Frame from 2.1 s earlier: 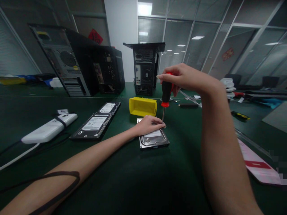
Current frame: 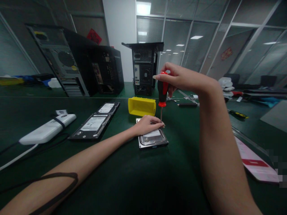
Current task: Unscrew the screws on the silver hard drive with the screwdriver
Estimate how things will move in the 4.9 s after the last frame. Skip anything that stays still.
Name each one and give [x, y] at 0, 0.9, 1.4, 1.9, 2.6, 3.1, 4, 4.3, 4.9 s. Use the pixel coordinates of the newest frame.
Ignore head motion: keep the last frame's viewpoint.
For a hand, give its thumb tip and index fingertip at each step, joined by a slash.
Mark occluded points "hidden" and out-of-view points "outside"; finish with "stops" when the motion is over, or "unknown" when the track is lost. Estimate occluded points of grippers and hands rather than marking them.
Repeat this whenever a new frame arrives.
left hand: [164, 124]/[165, 128] [164, 127]/[165, 127] [163, 130]/[165, 125] [163, 130]/[165, 125] [164, 132]/[166, 124] [159, 121]/[164, 122] stops
right hand: [154, 78]/[159, 79] [155, 79]/[153, 80] [162, 76]/[159, 85] [158, 80]/[159, 85] [157, 79]/[160, 87] [165, 79]/[163, 84] [157, 82]/[167, 88] [157, 77]/[163, 85] [165, 74]/[163, 85]

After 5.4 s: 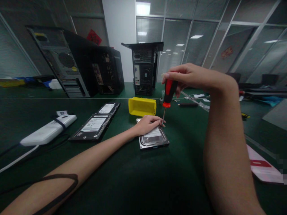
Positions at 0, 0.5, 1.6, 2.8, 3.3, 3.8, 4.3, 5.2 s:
right hand: [162, 79]/[162, 85] [161, 77]/[160, 81] [163, 73]/[164, 86] [162, 74]/[161, 85] [157, 76]/[157, 83] [161, 75]/[159, 85] [159, 75]/[161, 86] [156, 71]/[161, 83]

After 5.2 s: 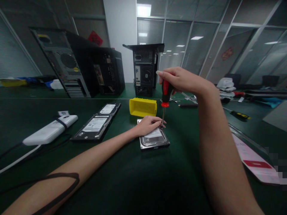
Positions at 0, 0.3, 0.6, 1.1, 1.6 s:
right hand: [157, 73]/[161, 85] [165, 75]/[165, 86] [163, 76]/[161, 86] [162, 79]/[165, 88] [163, 78]/[165, 88]

